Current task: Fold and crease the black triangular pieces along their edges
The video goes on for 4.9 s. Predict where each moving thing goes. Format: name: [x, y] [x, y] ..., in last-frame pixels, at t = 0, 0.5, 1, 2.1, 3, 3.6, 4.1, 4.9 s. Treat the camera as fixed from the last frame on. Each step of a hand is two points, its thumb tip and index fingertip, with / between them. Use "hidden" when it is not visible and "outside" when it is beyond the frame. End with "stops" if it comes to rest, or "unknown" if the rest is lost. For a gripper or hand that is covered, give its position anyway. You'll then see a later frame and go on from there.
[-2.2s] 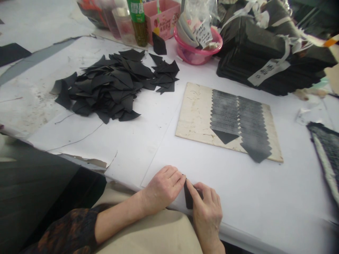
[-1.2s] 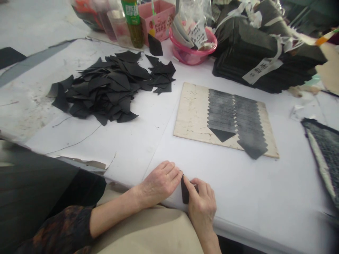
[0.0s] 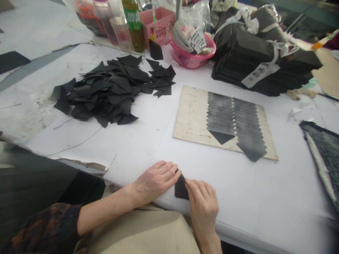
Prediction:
left hand: [173, 178]/[181, 173] [174, 180]/[182, 176] [177, 184]/[184, 179] [179, 189]/[189, 185] [186, 195]/[195, 191] [189, 197]/[195, 196] [190, 197]/[197, 195] [190, 200]/[195, 197]
right hand: [190, 185]/[186, 181] [190, 187]/[186, 182] [193, 192]/[191, 185] [200, 201]/[195, 192] [204, 205]/[198, 197] [205, 205]/[201, 198] [206, 205]/[202, 200] [206, 208]/[201, 200]

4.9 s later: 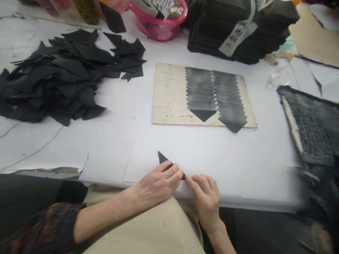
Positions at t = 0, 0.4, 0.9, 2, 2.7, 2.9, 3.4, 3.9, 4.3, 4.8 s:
black triangular piece: [169, 166] [169, 165] [169, 165] [168, 165] [169, 165] [170, 165] [170, 166] [171, 168] [176, 185] [177, 190]
left hand: [176, 180]/[181, 176] [178, 179]/[184, 175] [178, 181]/[186, 176] [176, 182]/[187, 177] [179, 183]/[187, 177] [177, 183]/[188, 178] [177, 183]/[184, 178] [181, 179]/[187, 177] [184, 189]/[190, 192] [185, 192]/[191, 196]
right hand: [193, 183]/[187, 178] [194, 182]/[190, 179] [194, 183]/[189, 178] [195, 188]/[190, 180] [196, 187]/[189, 180] [201, 188]/[195, 181] [193, 180]/[193, 181] [193, 188]/[192, 191] [193, 196]/[194, 191] [198, 197]/[193, 196]

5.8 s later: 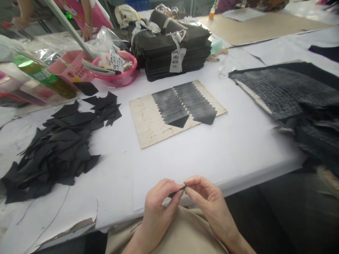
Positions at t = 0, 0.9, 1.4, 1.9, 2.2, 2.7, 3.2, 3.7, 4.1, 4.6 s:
black triangular piece: [171, 194] [165, 193] [169, 198] [172, 199] [176, 197] [177, 193] [177, 193] [178, 192] [179, 189] [179, 185]
left hand: [179, 191]/[183, 192] [174, 192]/[183, 189] [179, 192]/[183, 193] [181, 190]/[180, 199] [179, 189]/[179, 199] [174, 186]/[172, 197] [175, 186]/[174, 196] [174, 186]/[174, 194] [174, 185]/[173, 195] [165, 186]/[163, 199]
right hand: [188, 188]/[186, 187] [188, 187]/[185, 186] [189, 186]/[186, 189] [185, 184]/[182, 188] [186, 177]/[187, 186] [193, 169]/[184, 172] [181, 176]/[179, 178] [183, 174]/[181, 181] [186, 172]/[185, 180] [193, 167]/[185, 170]

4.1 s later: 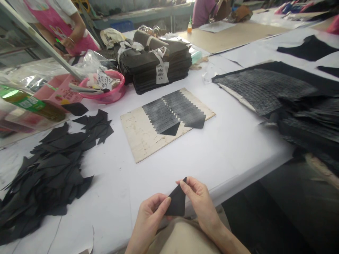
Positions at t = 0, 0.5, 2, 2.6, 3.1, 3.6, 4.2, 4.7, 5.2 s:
black triangular piece: [171, 130] [171, 130] [171, 130] [169, 132] [166, 129] [188, 191] [180, 193] [177, 194] [175, 195]
left hand: [170, 197]/[171, 208] [162, 199]/[162, 213] [138, 148]/[140, 148] [149, 150]/[153, 150] [150, 150]/[152, 150] [151, 151]/[151, 151] [168, 190]/[168, 194] [165, 186]/[164, 191] [162, 190]/[166, 184]
right hand: [181, 181]/[182, 190] [188, 175]/[181, 178] unknown

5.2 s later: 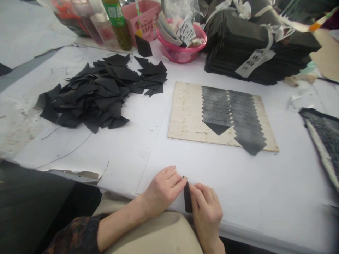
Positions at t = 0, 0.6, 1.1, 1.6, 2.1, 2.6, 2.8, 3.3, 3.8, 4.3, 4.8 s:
left hand: [182, 183]/[188, 181] [181, 183]/[185, 182] [181, 183]/[185, 182] [182, 183]/[185, 181] [181, 185]/[186, 180] [182, 188]/[188, 184] [182, 189]/[190, 185] [181, 185]/[188, 182] [180, 186]/[189, 181] [184, 190]/[192, 185] [183, 192]/[193, 186]
right hand: [195, 190]/[189, 187] [193, 191]/[188, 184] [193, 191]/[188, 184] [195, 193]/[190, 185] [194, 191]/[189, 185] [198, 197]/[193, 190] [199, 198]/[193, 190] [194, 189]/[189, 183] [198, 196]/[194, 190] [200, 198]/[194, 191] [205, 203]/[199, 197]

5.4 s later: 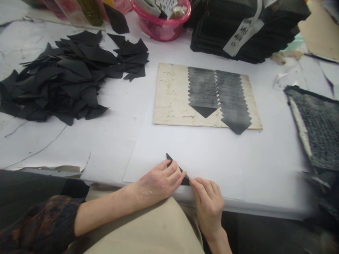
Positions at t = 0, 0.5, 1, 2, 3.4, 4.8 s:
left hand: [176, 180]/[185, 173] [178, 182]/[185, 176] [180, 182]/[189, 178] [184, 186]/[192, 182] [183, 188]/[193, 182] [190, 183]/[193, 180]
right hand: [195, 185]/[190, 180] [196, 187]/[190, 180] [198, 189]/[193, 184] [199, 190]/[195, 187] [200, 193]/[196, 186] [201, 192]/[200, 194]

